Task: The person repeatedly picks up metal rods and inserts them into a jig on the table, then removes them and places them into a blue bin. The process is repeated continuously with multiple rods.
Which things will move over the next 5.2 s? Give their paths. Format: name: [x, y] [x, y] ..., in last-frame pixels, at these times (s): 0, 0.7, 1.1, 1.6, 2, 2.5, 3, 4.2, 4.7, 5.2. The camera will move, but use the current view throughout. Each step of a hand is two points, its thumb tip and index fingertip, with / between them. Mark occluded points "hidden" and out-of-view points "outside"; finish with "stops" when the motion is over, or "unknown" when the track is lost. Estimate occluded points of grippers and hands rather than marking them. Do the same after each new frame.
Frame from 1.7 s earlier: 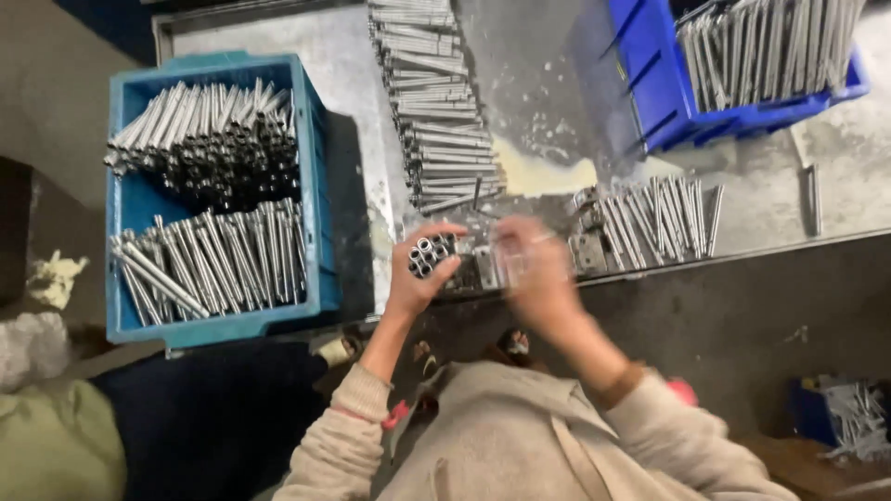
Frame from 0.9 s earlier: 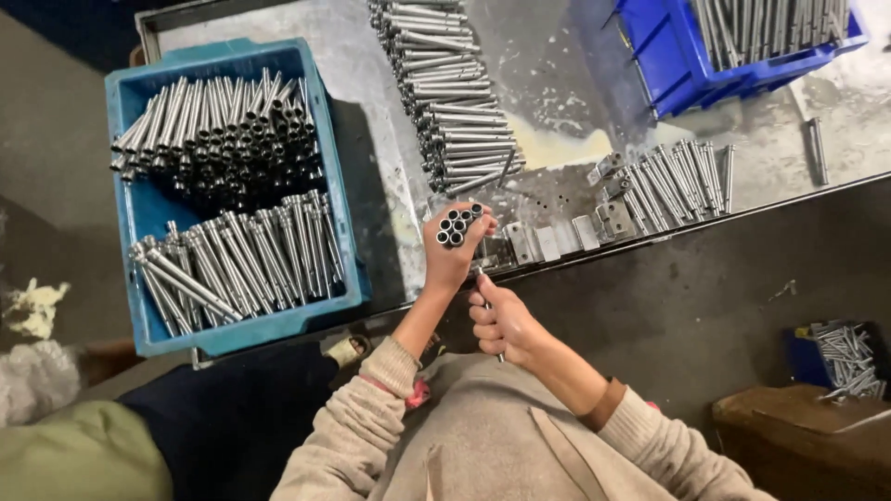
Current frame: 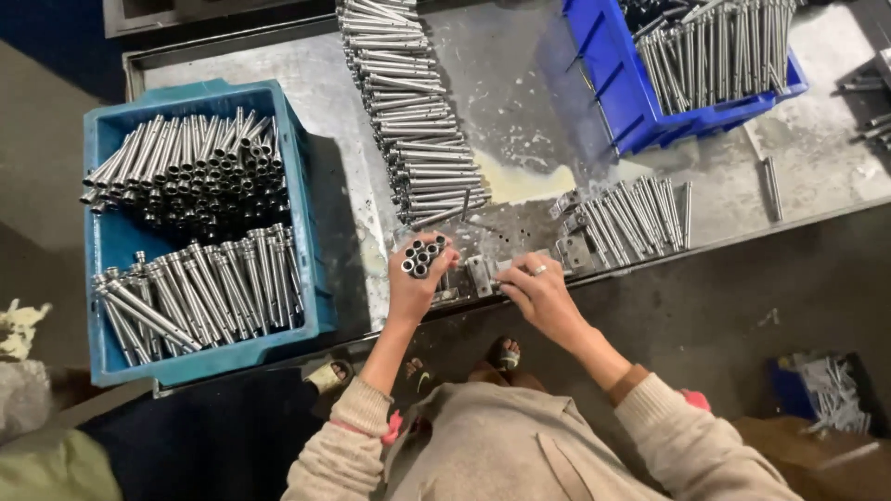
small bundle of steel tubes: [422, 256] [417, 250] [443, 264] [424, 248] [413, 245] [411, 259] [407, 266] [415, 261] stops
steel tube: [526, 276] [554, 287] hidden hidden hidden hidden hidden hidden hidden hidden
steel tube: hidden hidden [509, 264] [463, 333] [449, 325] [488, 325] [520, 287] hidden hidden hidden
steel tube: hidden hidden hidden hidden hidden hidden hidden [446, 338] [449, 341] [516, 273]
left hand: [452, 251]/[450, 243] [447, 238]/[448, 236] [475, 251]/[470, 234] [455, 231]/[456, 241] [447, 234]/[447, 241] [438, 247]/[438, 250] [430, 257]/[435, 255] [442, 252]/[442, 225] [433, 246]/[427, 216] [435, 247]/[435, 225]
right hand: [500, 286]/[498, 280] [523, 301]/[522, 294] [522, 242]/[513, 236] [455, 297]/[448, 321] [445, 294]/[441, 322] [479, 318]/[469, 309] [492, 298]/[495, 292] [442, 309]/[435, 332] [439, 309]/[436, 337] [496, 278]/[495, 270]

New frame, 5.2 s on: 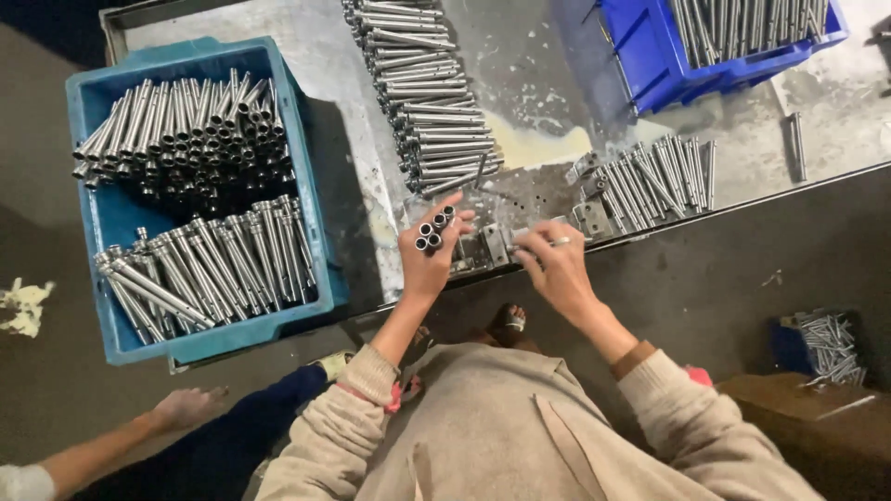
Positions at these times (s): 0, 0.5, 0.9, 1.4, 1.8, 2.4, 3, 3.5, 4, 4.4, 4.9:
small bundle of steel tubes: [433, 231] [431, 242] [463, 240] [436, 214] [420, 214] [420, 225] [434, 218] [432, 213] [430, 231] [418, 212] [418, 208]
steel tube: [543, 246] [645, 203] hidden hidden hidden hidden hidden hidden hidden hidden hidden
steel tube: hidden hidden [498, 235] [476, 300] [462, 308] [544, 267] hidden hidden hidden hidden hidden
steel tube: hidden hidden hidden hidden hidden hidden [483, 209] [463, 297] [428, 317] [524, 220] [536, 207]
left hand: [459, 220]/[459, 196] [465, 221]/[464, 206] [490, 224]/[489, 205] [464, 199]/[473, 198] [444, 194]/[451, 182] [449, 215]/[450, 196] [453, 211]/[466, 186] [451, 204]/[464, 189] [433, 213]/[466, 206] [433, 200]/[445, 190] [430, 195]/[438, 176]
right hand: [521, 252]/[521, 243] [620, 203]/[628, 188] [507, 224]/[499, 208] [466, 265]/[456, 288] [469, 295]/[452, 299] [523, 263]/[521, 259] [463, 218]/[462, 218] [463, 263]/[450, 287] [433, 289]/[441, 311] [507, 239]/[504, 230] [500, 231]/[503, 227]

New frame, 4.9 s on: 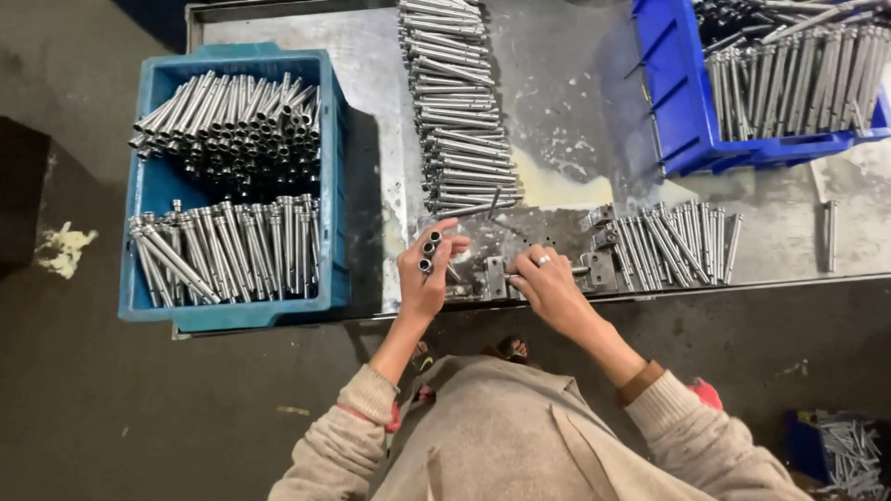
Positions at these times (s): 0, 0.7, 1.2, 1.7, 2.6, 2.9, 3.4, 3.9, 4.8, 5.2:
small bundle of steel tubes: [430, 250] [453, 250] [439, 241] [445, 238] [413, 250] [430, 249] hidden hidden hidden hidden
steel tube: [543, 274] [686, 246] stops
steel tube: hidden hidden [478, 331] [463, 333] [533, 309] [633, 254] hidden hidden hidden hidden
steel tube: hidden hidden hidden hidden hidden hidden [465, 333] [460, 331] [537, 286] [534, 308]
steel tube: hidden hidden hidden hidden hidden hidden [429, 248] [439, 247] [432, 270] [419, 266]
left hand: [443, 241]/[455, 222] [471, 256]/[484, 224] [451, 233]/[482, 222] [451, 233]/[481, 232] [410, 247]/[435, 253] [410, 264]/[436, 215] [420, 234]/[451, 261] [437, 239]/[454, 265] [434, 252]/[433, 283] [418, 249]/[417, 282]
right hand: [509, 282]/[514, 278] [591, 245]/[598, 222] [475, 295]/[461, 313] [461, 300]/[454, 323] [502, 313]/[503, 313] [612, 243]/[618, 224] [467, 295]/[450, 317] [459, 292]/[451, 319] [511, 293]/[511, 284] [515, 304]/[518, 294]

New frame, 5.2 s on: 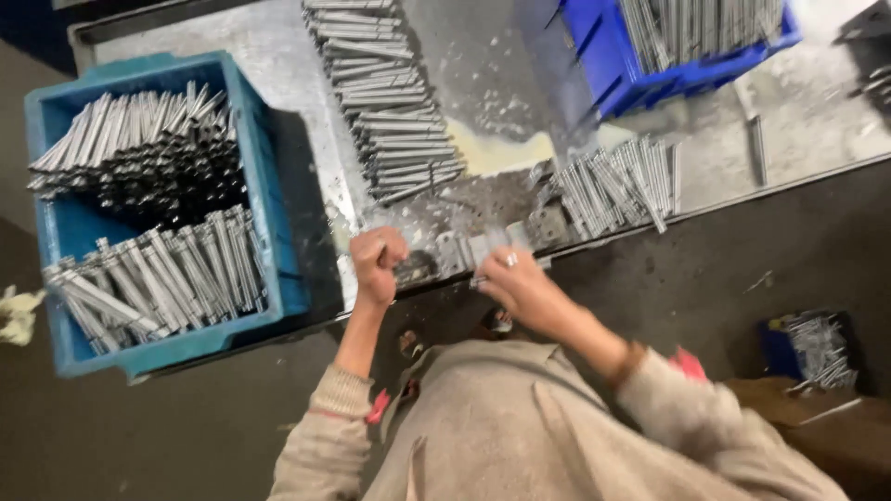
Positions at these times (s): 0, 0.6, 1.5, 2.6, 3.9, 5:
large bundle of steel tubes: hidden hidden hidden [124, 254] [144, 238] [294, 199]
steel tube: [386, 250] [436, 237] [453, 297] [606, 174] hidden hidden
left hand: [381, 233]/[387, 267] [400, 246]/[413, 194] [375, 196]/[418, 196] [390, 191]/[404, 192] [182, 231]/[112, 245] [300, 201]/[279, 171]
right hand: [491, 272]/[493, 261] [426, 246]/[422, 251] [445, 260]/[438, 286] [579, 177]/[588, 164] [598, 170]/[610, 155] [607, 156]/[617, 145]

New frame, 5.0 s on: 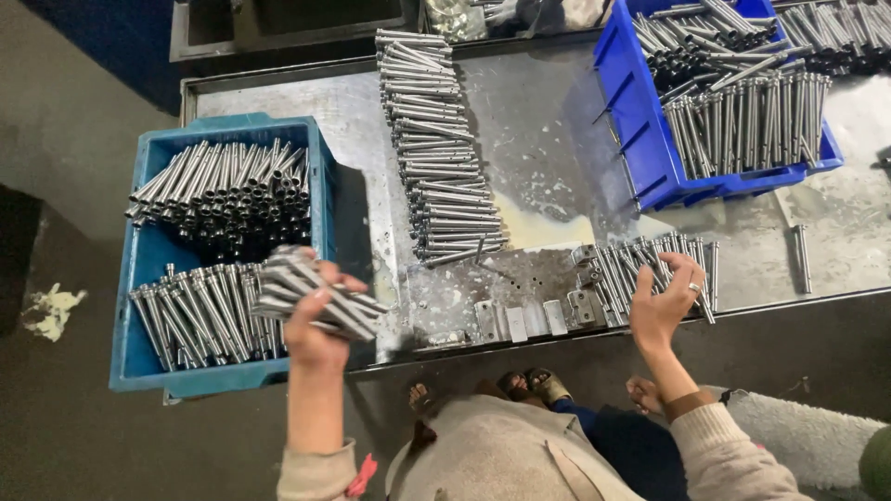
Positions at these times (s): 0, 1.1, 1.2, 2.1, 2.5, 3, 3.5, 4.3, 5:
large bundle of steel tubes: [317, 296] [404, 302] [401, 302] [399, 299] [402, 298] [408, 297] [409, 289] [406, 303] [402, 312]
steel tube: hidden [438, 392] [441, 396] [447, 388] [453, 376] [527, 331] [642, 268] hidden hidden
left hand: [325, 289]/[310, 255] [445, 305]/[429, 286] [444, 306]/[428, 288] [439, 306]/[427, 286] [442, 310]/[434, 283] [447, 293]/[435, 275] [441, 285]/[425, 272] [454, 310]/[441, 286] [449, 315]/[437, 291]
right hand: [642, 267]/[654, 258] [436, 368]/[426, 391] [435, 361]/[426, 389] [444, 356]/[444, 390] [441, 371]/[444, 399] [506, 337]/[501, 330] [614, 268]/[624, 259] [443, 361]/[437, 389] [458, 357]/[450, 386]

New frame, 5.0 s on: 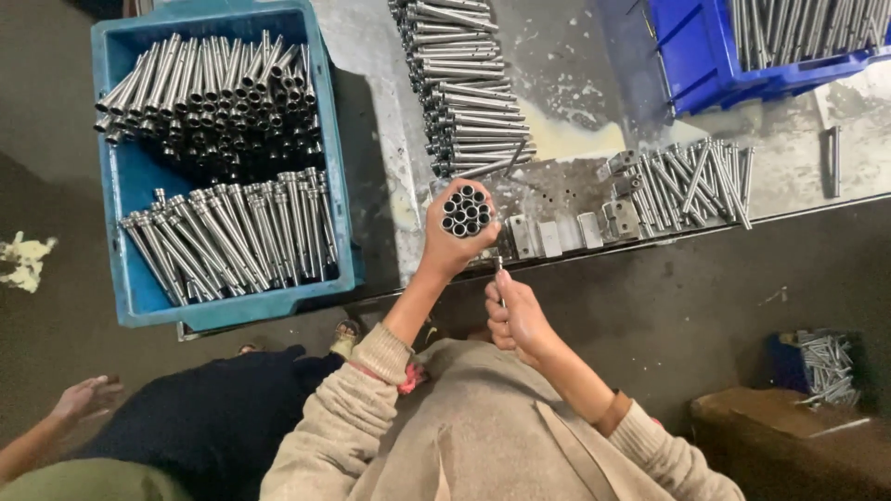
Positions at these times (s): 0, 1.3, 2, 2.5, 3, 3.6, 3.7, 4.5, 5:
large bundle of steel tubes: [465, 212] [477, 194] [489, 194] [472, 198] [467, 200] [449, 210] [454, 218] [476, 188] [483, 191]
steel tube: [734, 191] [773, 170] [801, 159] stops
steel tube: hidden hidden [520, 196] [498, 298] [576, 238] [645, 231] [712, 180] hidden hidden
left hand: [502, 217]/[488, 193] [501, 188]/[488, 178] [521, 189]/[506, 176] [508, 189]/[495, 182] [504, 201]/[490, 191] [485, 198]/[472, 200] [490, 201]/[474, 202] [510, 181]/[498, 179] [517, 187]/[501, 178]
right hand: [501, 264]/[495, 292] [687, 166]/[715, 129] [523, 211]/[519, 203] [495, 262]/[485, 285] [552, 253]/[544, 238] [615, 233]/[612, 224] [684, 179]/[693, 164] [500, 260]/[491, 281] [495, 252]/[495, 282]

